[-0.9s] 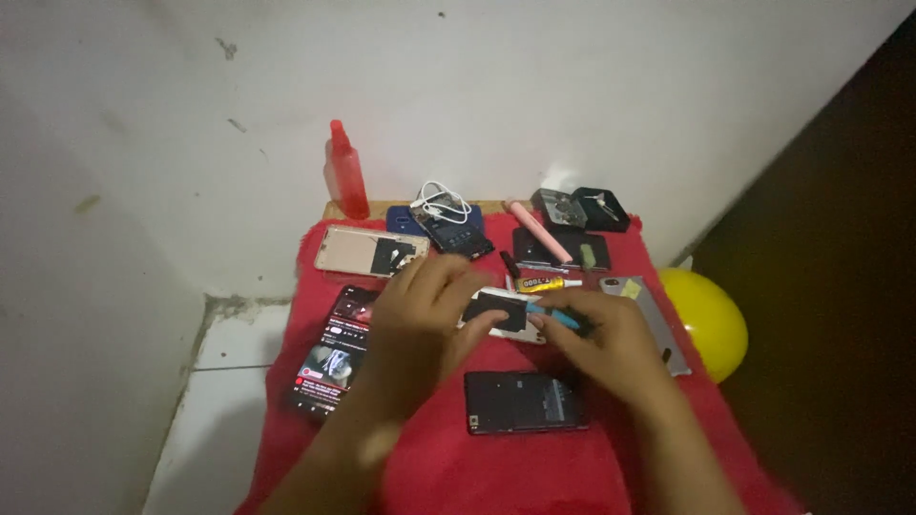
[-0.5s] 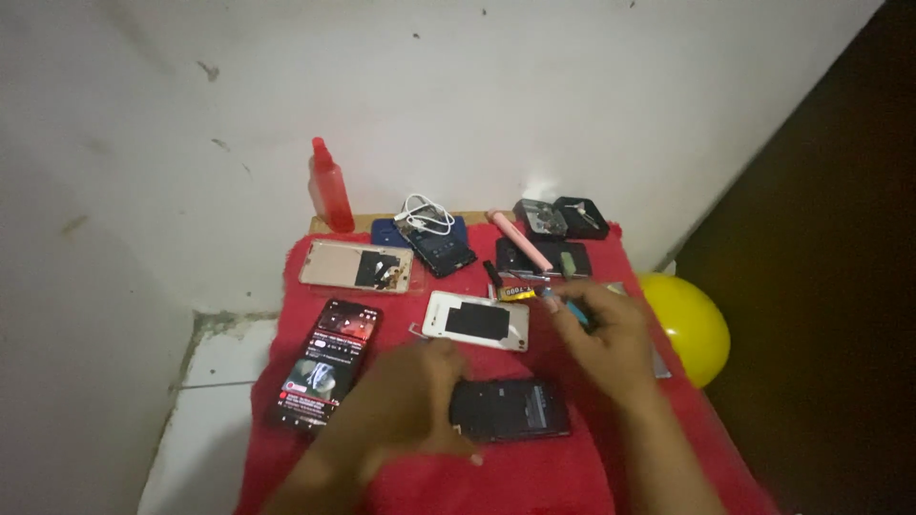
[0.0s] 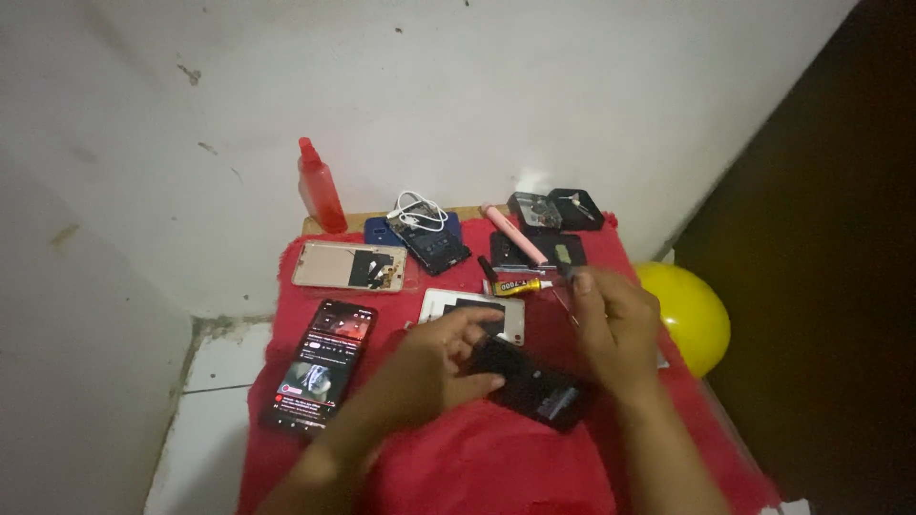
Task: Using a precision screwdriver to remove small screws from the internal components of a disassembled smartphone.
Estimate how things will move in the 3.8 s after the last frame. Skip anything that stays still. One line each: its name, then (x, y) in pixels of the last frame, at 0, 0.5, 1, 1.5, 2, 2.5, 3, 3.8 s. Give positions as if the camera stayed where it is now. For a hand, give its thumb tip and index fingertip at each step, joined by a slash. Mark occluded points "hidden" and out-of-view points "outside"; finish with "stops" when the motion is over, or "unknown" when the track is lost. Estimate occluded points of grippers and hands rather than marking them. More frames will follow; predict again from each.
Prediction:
black disassembled smartphone: (527, 383) (502, 363) (508, 374) (500, 399) stops
blue-handled precision screwdriver: (567, 275) (568, 298) (583, 398) (584, 410) (581, 409) (560, 413) stops
left hand: (498, 386)/(503, 321) (492, 327)/(489, 305) (513, 343)/(510, 298) (482, 332)/(546, 317) (486, 336)/(547, 322) (503, 346)/(555, 332) (501, 344)/(551, 327) (509, 350)/(557, 330)
right hand: (582, 280)/(580, 314) (590, 320)/(581, 359) (576, 418)/(585, 394) (587, 428)/(589, 402) (589, 433)/(593, 403) (566, 436)/(567, 414) stops

